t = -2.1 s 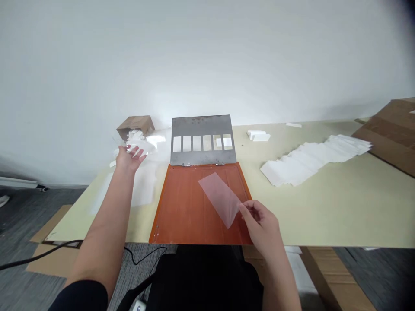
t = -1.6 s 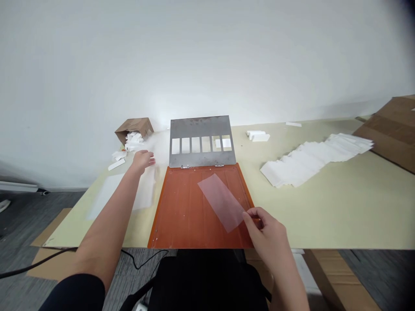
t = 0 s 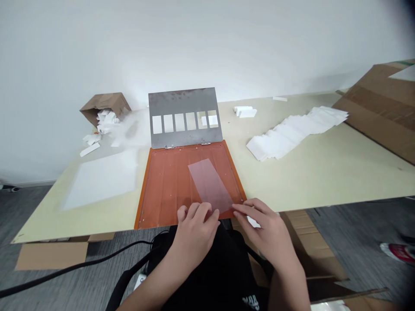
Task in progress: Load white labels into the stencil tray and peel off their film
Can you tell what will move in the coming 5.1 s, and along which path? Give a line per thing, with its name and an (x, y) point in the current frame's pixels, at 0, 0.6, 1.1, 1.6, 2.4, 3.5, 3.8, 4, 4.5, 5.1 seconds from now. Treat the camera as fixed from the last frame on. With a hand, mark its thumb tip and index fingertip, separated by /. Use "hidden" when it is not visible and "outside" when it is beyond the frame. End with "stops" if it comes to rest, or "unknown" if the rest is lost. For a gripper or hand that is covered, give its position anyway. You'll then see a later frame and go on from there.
translucent white label strip: (217, 185) (219, 189) (219, 189) (220, 189) (224, 141) (223, 167) stops
translucent white label strip: (206, 188) (207, 192) (206, 190) (206, 184) (207, 116) (205, 124) (208, 143) (210, 160) (210, 170) (210, 171)
left hand: (215, 219)/(219, 214) (216, 218)/(221, 221) (214, 210)/(217, 215) (205, 190)/(209, 193) (205, 100)/(206, 100) (209, 102)/(210, 105) (216, 144)/(219, 147) (216, 176)/(219, 181) (224, 208)/(220, 199) (226, 211)/(219, 193)
right hand: (238, 212)/(230, 207) (237, 218)/(229, 219) (234, 217)/(228, 217) (236, 217)/(230, 217) (238, 153)/(233, 157) (233, 189)/(228, 193) (231, 191)/(229, 192) (233, 191)/(230, 191) (231, 193)/(230, 189) (230, 197)/(228, 191)

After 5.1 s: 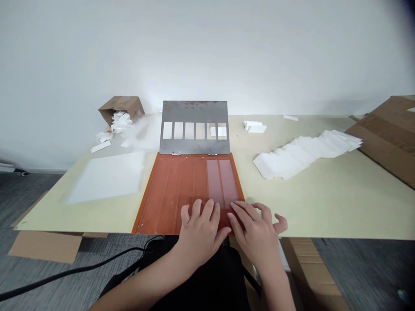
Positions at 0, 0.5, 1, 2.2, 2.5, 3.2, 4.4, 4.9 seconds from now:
clear backing film sheet: hidden hidden hidden (128, 180) (157, 182) (158, 180) (153, 178) (150, 179)
left hand: (227, 227)/(221, 206) (230, 228)/(223, 208) (196, 208)/(190, 193) (127, 190)/(133, 184) (149, 199)/(156, 192) (169, 199)/(166, 197) stops
right hand: (233, 213)/(231, 205) (234, 215)/(231, 207) (231, 215)/(232, 204) (177, 227)/(175, 216) (157, 217)/(160, 200) (178, 217)/(177, 212) (182, 216)/(178, 212) (182, 215)/(174, 211)

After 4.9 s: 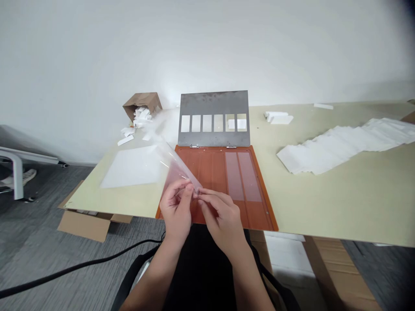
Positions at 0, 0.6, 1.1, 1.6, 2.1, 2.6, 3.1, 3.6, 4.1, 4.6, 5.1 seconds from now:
clear backing film sheet: (172, 166) (173, 166) (172, 166) (175, 169) (173, 166) (179, 169) (183, 171) (185, 170) stops
translucent white label strip: hidden hidden hidden hidden hidden (188, 164) (198, 176) (204, 175) (211, 174) (217, 174) (219, 176)
left hand: (190, 186)/(189, 182) (190, 185)/(189, 182) (192, 186)/(191, 181) (192, 190)/(194, 184) (189, 188)/(193, 187) (197, 196)/(195, 181) (203, 198)/(201, 179) (198, 194)/(194, 173) (198, 191)/(186, 171) (203, 189)/(187, 170) (203, 187)/(186, 170)
right hand: (203, 202)/(195, 198) (203, 201)/(196, 201) (201, 203)/(197, 200) (204, 203)/(198, 205) (200, 202)/(195, 200) (203, 199)/(196, 197) (210, 192)/(205, 195) (216, 191)/(212, 191) (226, 195)/(222, 195) (229, 198)/(228, 200) (231, 201)/(229, 196)

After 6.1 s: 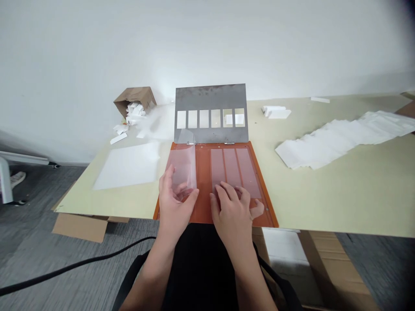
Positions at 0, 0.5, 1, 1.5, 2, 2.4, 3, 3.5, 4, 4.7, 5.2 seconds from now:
clear backing film sheet: (182, 164) (183, 165) (183, 166) (180, 166) (179, 165) (177, 166) (173, 168) (175, 168) (177, 169) (175, 166) (168, 166)
translucent white label strip: hidden hidden hidden hidden hidden (189, 174) (191, 179) (195, 171) (201, 172) stops
left hand: (197, 188)/(176, 165) (195, 194)/(182, 168) (194, 196)/(187, 171) (192, 193)/(185, 176) (192, 190)/(183, 176) (195, 196)/(178, 172) (186, 194)/(164, 167) (188, 191)/(161, 170) (189, 189)/(161, 170) (187, 187)/(160, 167) (182, 188)/(151, 166)
right hand: (216, 194)/(216, 188) (193, 191)/(198, 190) (201, 192)/(200, 193) (201, 192)/(200, 196) (195, 194)/(198, 192) (200, 187)/(197, 192) (204, 185)/(201, 189) (211, 189)/(208, 192) (213, 193)/(210, 195) (212, 196)/(205, 188) (207, 195)/(201, 189)

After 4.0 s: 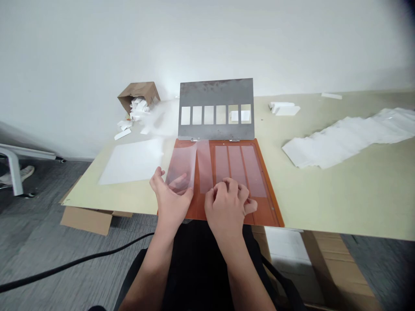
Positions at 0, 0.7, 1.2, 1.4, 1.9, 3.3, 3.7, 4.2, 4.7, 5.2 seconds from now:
clear backing film sheet: (181, 165) (179, 162) (172, 163) (171, 163) (171, 163) (178, 159) (180, 164) (177, 162) (176, 164) (166, 161)
left hand: (193, 186)/(165, 166) (191, 184)/(164, 163) (186, 184)/(155, 162) (186, 183)/(154, 162) (182, 183)/(153, 164) (189, 189)/(141, 170) (188, 190)/(167, 166) (184, 192)/(152, 161) (180, 186)/(143, 163) (167, 182)/(133, 163)
right hand: (217, 190)/(214, 192) (216, 193)/(209, 185) (210, 192)/(204, 186) (210, 191)/(205, 184) (183, 192)/(185, 190) (197, 192)/(192, 197) (198, 189)/(195, 192) (199, 188)/(196, 192) (204, 190)/(200, 192) (204, 192)/(201, 193)

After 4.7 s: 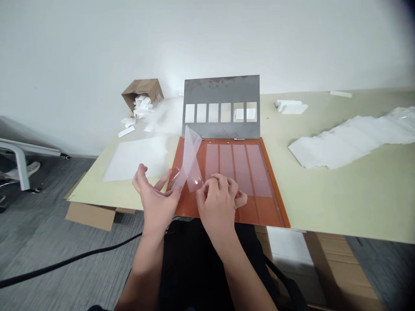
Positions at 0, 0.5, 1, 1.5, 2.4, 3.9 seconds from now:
clear backing film sheet: (180, 162) (170, 158) (152, 156) (151, 160) (149, 160) (141, 166)
left hand: (184, 184)/(148, 161) (172, 180)/(137, 160) (157, 177)/(89, 163) (165, 180)/(122, 158) (156, 177)/(131, 163) (169, 188)/(111, 168)
right hand: (208, 188)/(205, 190) (208, 190)/(205, 191) (202, 191)/(198, 188) (200, 189)/(197, 187) (191, 187)/(186, 184) (176, 183)/(172, 188)

